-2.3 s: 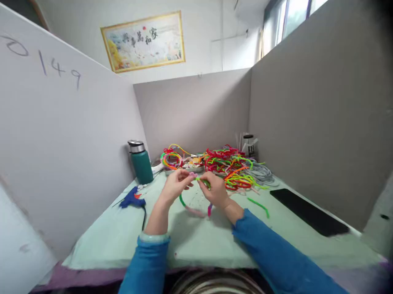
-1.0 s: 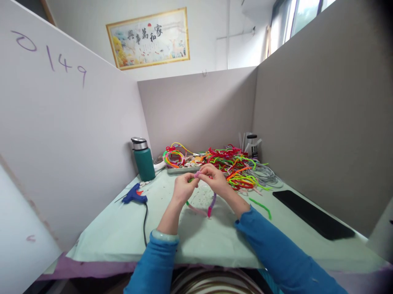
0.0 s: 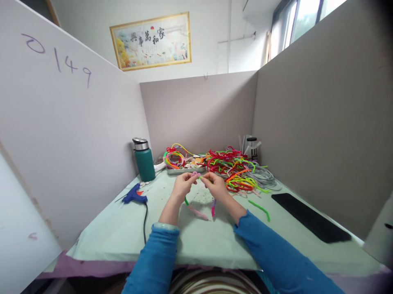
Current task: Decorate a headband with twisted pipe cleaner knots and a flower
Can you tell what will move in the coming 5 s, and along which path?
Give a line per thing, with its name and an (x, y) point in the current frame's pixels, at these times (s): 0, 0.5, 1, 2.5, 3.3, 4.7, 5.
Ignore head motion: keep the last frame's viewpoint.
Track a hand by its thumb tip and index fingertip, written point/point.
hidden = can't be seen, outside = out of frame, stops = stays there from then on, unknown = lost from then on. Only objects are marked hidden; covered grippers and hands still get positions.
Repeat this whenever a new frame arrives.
left hand: (199, 174)/(197, 179) (201, 178)/(197, 178) (200, 176)/(198, 178) (197, 176)/(194, 171) (198, 173)/(194, 179) stops
right hand: (202, 178)/(203, 181) (203, 177)/(203, 180) (202, 173)/(201, 173) (205, 175)/(205, 177) stops

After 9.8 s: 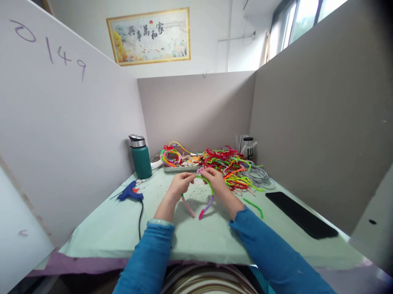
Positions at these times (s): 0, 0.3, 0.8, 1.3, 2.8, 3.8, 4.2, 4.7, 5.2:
multicolored pipe cleaner headband with pink flower: (199, 176) (198, 176) (197, 177) (196, 176) (196, 176) (172, 168) (97, 172) (147, 164) (184, 172)
blue hot glue gun: (129, 192) (129, 192) (129, 192) (129, 192) (129, 192) (129, 192) (124, 193) (194, 159) (200, 171)
left hand: (197, 175)/(196, 177) (197, 175)/(196, 178) (198, 173)/(195, 177) (195, 173)/(194, 174) (195, 171)/(193, 179) (165, 165)/(163, 171) (79, 175)/(77, 181) (136, 165)/(136, 170) (181, 170)/(179, 175)
right hand: (201, 171)/(202, 176) (198, 173)/(201, 178) (197, 174)/(199, 180) (196, 177)/(198, 179) (197, 177)/(198, 179) (189, 174)/(188, 179) (134, 200)/(135, 195) (196, 161)/(193, 165) (195, 178)/(191, 181)

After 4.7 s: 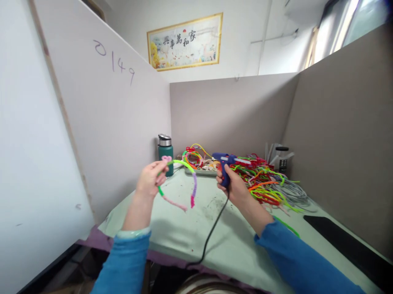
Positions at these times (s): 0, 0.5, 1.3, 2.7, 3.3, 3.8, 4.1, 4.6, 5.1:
multicolored pipe cleaner headband with pink flower: (178, 163) (209, 176) (204, 178) stops
blue hot glue gun: (225, 163) (231, 177) (224, 184) stops
left hand: (169, 161)/(167, 166) (206, 173)/(203, 178) stops
right hand: (225, 166)/(221, 169) (223, 184)/(218, 185) (217, 192)/(218, 200) (216, 193)/(221, 204) stops

